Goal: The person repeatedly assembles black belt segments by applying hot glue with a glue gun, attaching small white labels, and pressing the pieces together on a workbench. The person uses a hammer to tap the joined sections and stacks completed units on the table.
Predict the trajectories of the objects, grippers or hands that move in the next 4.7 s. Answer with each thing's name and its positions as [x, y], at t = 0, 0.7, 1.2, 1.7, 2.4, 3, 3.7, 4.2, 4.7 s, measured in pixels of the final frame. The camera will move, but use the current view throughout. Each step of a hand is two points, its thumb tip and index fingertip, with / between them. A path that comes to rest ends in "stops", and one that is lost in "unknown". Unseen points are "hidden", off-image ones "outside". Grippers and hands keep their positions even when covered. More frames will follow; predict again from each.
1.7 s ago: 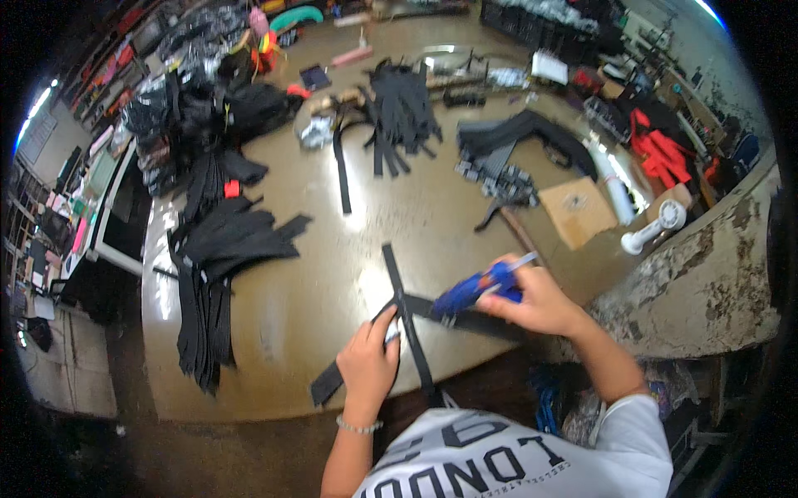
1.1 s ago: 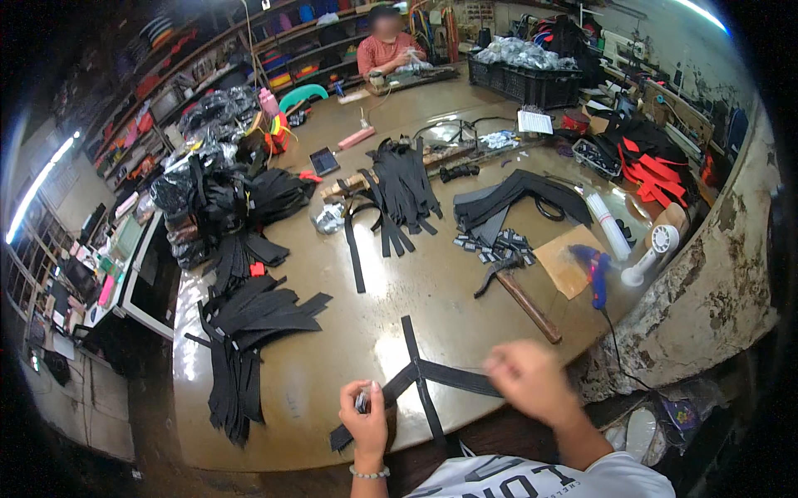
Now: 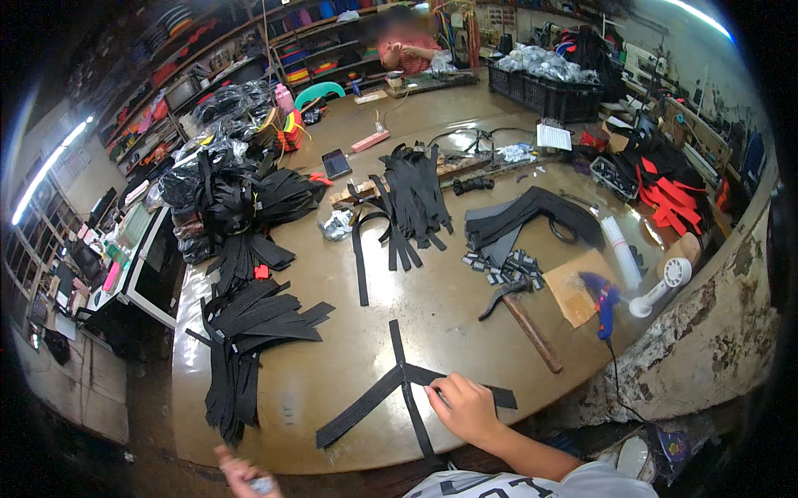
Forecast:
bunch of small white labels: [261, 484] [388, 406] [386, 411] [373, 423] [388, 395] [389, 416] [388, 418] [381, 386] [382, 379]
small white label: hidden hidden hidden [411, 375] [416, 390] [427, 402] [424, 404] [400, 374] [401, 372]
left hand: [228, 462]/[225, 459] [383, 391]/[381, 368] [383, 395]/[377, 374] [367, 406]/[366, 387] [411, 387]/[418, 380] [412, 395]/[419, 386] [417, 406]/[416, 399] [396, 381]/[389, 382] [399, 375]/[387, 375]
right hand: [426, 395]/[435, 386] [399, 405]/[397, 402] [403, 403]/[397, 403] [429, 385]/[421, 377] [431, 389]/[426, 381] [444, 406]/[436, 398] [435, 403]/[431, 396] [407, 370]/[414, 370] [410, 367]/[422, 362]

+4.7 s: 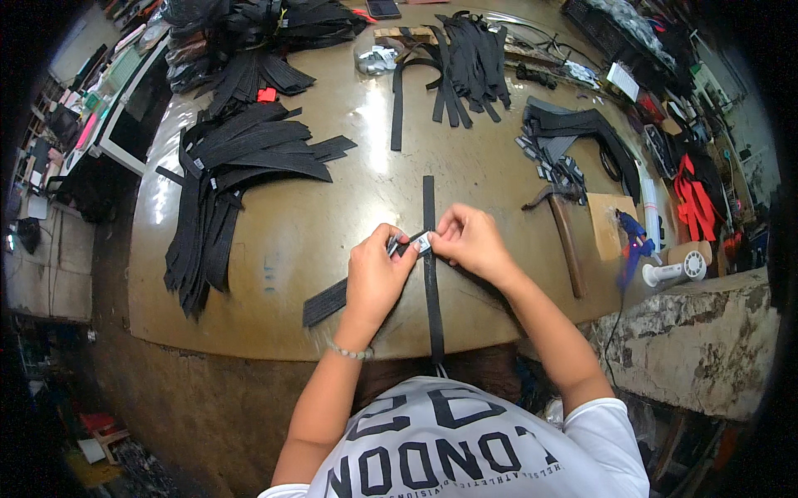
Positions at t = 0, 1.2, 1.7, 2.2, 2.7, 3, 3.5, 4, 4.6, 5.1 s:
wooden-handled claw hammer: [564, 237] [564, 237] [564, 237] [558, 227] [468, 264] [577, 248] [579, 242] [573, 244] [564, 254] [564, 254]
bunch of small white labels: [394, 247] hidden [399, 248] [387, 246] [397, 247] [452, 253] [136, 169] [366, 122] [403, 308] [425, 323]
black Y-shaped strap assembly: [429, 237] [430, 235] [431, 238] [433, 242] [430, 238] [470, 254] [160, 138] [186, 161] hidden hidden
narrow black strap: [397, 110] [397, 110] [397, 110] [397, 110] [397, 110] [397, 110] [397, 110] [397, 110] [431, 185] [418, 209]
left hand: [417, 245]/[400, 242] [430, 252]/[423, 232] [412, 246]/[398, 236] [394, 242]/[387, 236] [406, 250]/[400, 236] [445, 259]/[445, 245] [156, 158]/[155, 152] [365, 127]/[356, 123] [427, 302]/[419, 303] [427, 333]/[423, 324]
right hand: [430, 239]/[443, 236] [455, 157]/[450, 141] [448, 276]/[428, 245] [540, 230]/[549, 227] [469, 278]/[479, 277] [577, 240]/[575, 241] [577, 242]/[573, 249] [567, 241]/[571, 235] [440, 252]/[426, 250] [408, 140]/[416, 135]

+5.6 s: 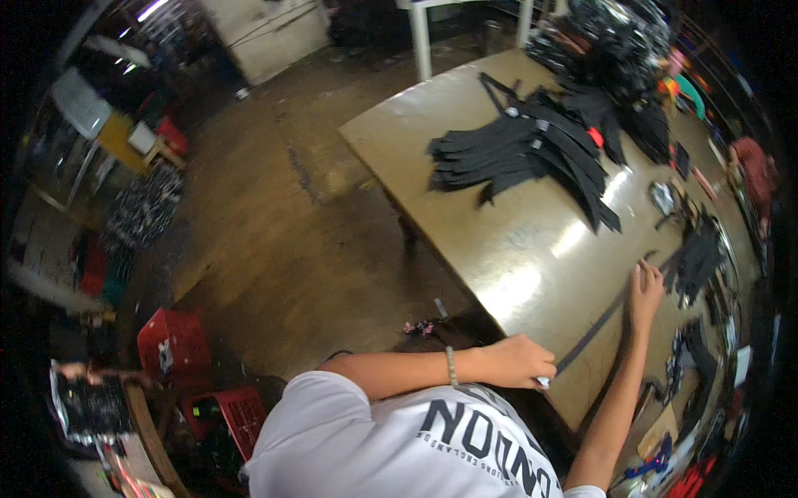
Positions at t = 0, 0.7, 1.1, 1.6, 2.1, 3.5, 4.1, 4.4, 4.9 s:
blue hot glue gun: [657, 458] [659, 457] [652, 398] [624, 352] [680, 404] [667, 450] stops
bunch of small white labels: [542, 381] [522, 382] [522, 384] [521, 384] [516, 381] [513, 380] [518, 382] stops
wide black V-shaped strap: hidden hidden hidden hidden [720, 363] hidden [622, 346] [608, 458] [612, 291]
left hand: [539, 389]/[545, 377] [528, 388]/[538, 378] [527, 390]/[539, 381] [527, 389]/[537, 381] [520, 385]/[534, 379] [511, 382]/[538, 379] [521, 386]/[539, 380] stops
right hand: [639, 269]/[646, 262] [653, 466]/[658, 472] [646, 410]/[665, 398] [615, 357]/[634, 345] [664, 407]/[672, 415] unknown

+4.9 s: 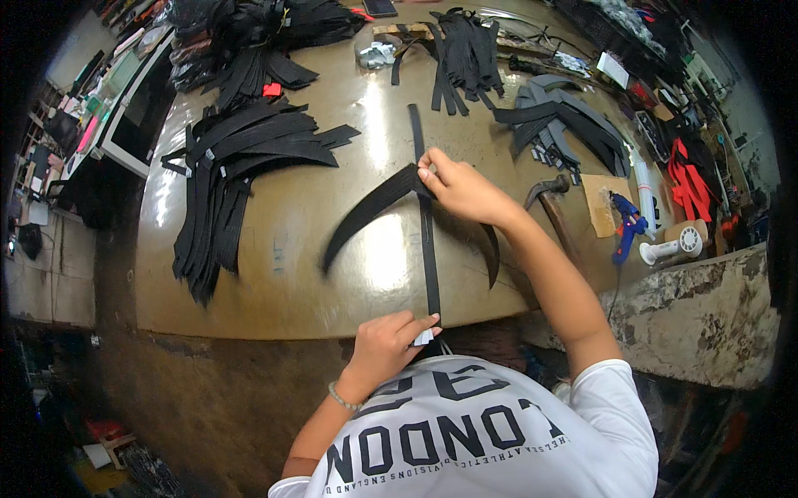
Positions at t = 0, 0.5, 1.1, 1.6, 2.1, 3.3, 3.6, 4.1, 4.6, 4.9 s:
blue hot glue gun: [628, 219] [628, 219] [628, 219] [628, 219] [629, 219] [501, 232] [636, 216] stops
bunch of small white labels: [424, 336] [425, 336] [424, 338] [406, 265] [400, 249] [403, 247] [398, 250] [396, 252] [395, 272] [395, 270]
wide black V-shaped strap: [418, 174] [433, 224] [428, 228] [424, 232] [419, 235] [427, 235] [422, 236] [421, 236] [427, 240] [427, 240]
small gray folded tag: hidden hidden hidden hidden hidden hidden hidden [576, 178] [436, 258] [429, 271]
left hand: [432, 336]/[434, 319] [437, 336]/[437, 319] [434, 336]/[435, 320] [410, 277]/[415, 259] [407, 248]/[408, 231] [405, 253]/[408, 232] [403, 254]/[405, 235] [401, 254]/[401, 239] [423, 265]/[415, 263] [424, 269]/[418, 272]
right hand: [416, 175]/[420, 170] [436, 228]/[440, 215] [434, 233]/[438, 221] [435, 241]/[429, 222] [618, 221]/[642, 220] [511, 247]/[511, 225] [627, 224]/[634, 235] [572, 184]/[578, 187] [451, 270]/[449, 258] [440, 283]/[438, 270]

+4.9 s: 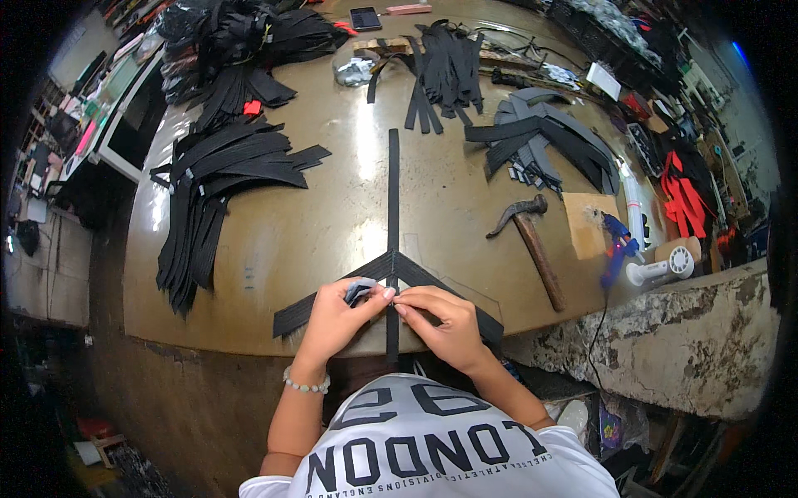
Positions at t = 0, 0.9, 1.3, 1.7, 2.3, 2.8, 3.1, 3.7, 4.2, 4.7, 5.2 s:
wooden-handled claw hammer: [535, 250] [535, 250] [535, 250] [535, 250] [535, 250] [535, 250] [535, 250] [535, 250] [507, 260] [452, 280] [536, 251]
bunch of small white labels: [359, 293] [363, 262] [372, 264] [373, 265] [376, 265] [387, 269] [375, 273] [375, 271] [365, 287] [376, 292] [386, 282]
narrow black strap: [393, 244] [395, 244] [393, 249] [394, 246] [395, 229] [395, 231] [395, 233] [394, 237] [394, 237] [394, 237] [416, 191]
wide black V-shaped strap: [393, 263] [396, 261] [398, 262] [399, 261] [401, 264] [400, 258] [398, 262] [398, 262] [401, 264] [398, 261] [427, 219]
small gray folded tag: [393, 295] [389, 261] [389, 262] [389, 264] [390, 267] hidden hidden hidden [387, 265] [387, 265] hidden
left hand: [388, 293]/[383, 295] [386, 259]/[370, 260] [386, 266]/[382, 255] [387, 265]/[384, 257] [388, 266]/[385, 255] [401, 271]/[394, 251] [384, 275]/[387, 258] [384, 274]/[385, 257] [367, 290]/[367, 272] [375, 299]/[369, 275] [398, 285]/[399, 276]
right hand: [402, 308]/[401, 295] [420, 317]/[415, 297] [393, 320]/[396, 291] [402, 320]/[403, 297] [396, 246]/[399, 246] [413, 219]/[424, 213] [420, 290]/[401, 266] [415, 290]/[402, 263] [486, 271]/[497, 266] [461, 294]/[474, 290] [455, 261]/[434, 258]

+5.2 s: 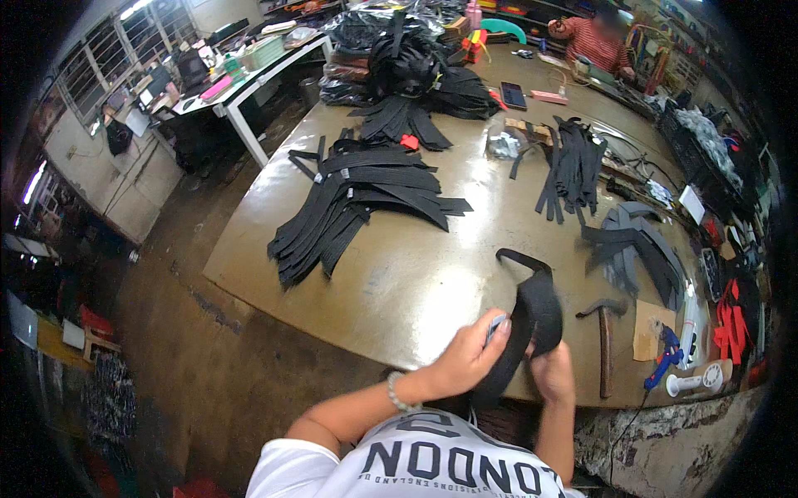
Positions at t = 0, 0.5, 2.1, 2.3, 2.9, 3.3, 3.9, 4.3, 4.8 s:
blue hot glue gun: [668, 352] [668, 352] [668, 352] [668, 352] [668, 352] [673, 328] [548, 314] [544, 364] [662, 333]
bunch of small white labels: [496, 327] [515, 355] [486, 319] [496, 324] [485, 325] [469, 332] [478, 340] [480, 340] [456, 322]
narrow black strap: [536, 265] [504, 291] [501, 329] [501, 335] stops
wide black V-shaped strap: [539, 289] [504, 326] [501, 325] [502, 325] [499, 325] [501, 323] stops
left hand: [507, 332]/[507, 327] [514, 362]/[515, 349] [490, 324]/[487, 312] [493, 329]/[501, 313] [479, 328]/[500, 300] [470, 332]/[481, 316] [473, 347]/[488, 325] [475, 345]/[490, 323] [446, 288]/[464, 280]
right hand: [547, 329]/[530, 323] [520, 322]/[517, 326] [509, 336]/[504, 319] [508, 348]/[503, 331] [604, 394]/[610, 393] [659, 331]/[668, 332] [539, 327]/[557, 305] [550, 371]/[561, 348] [651, 350]/[645, 358]

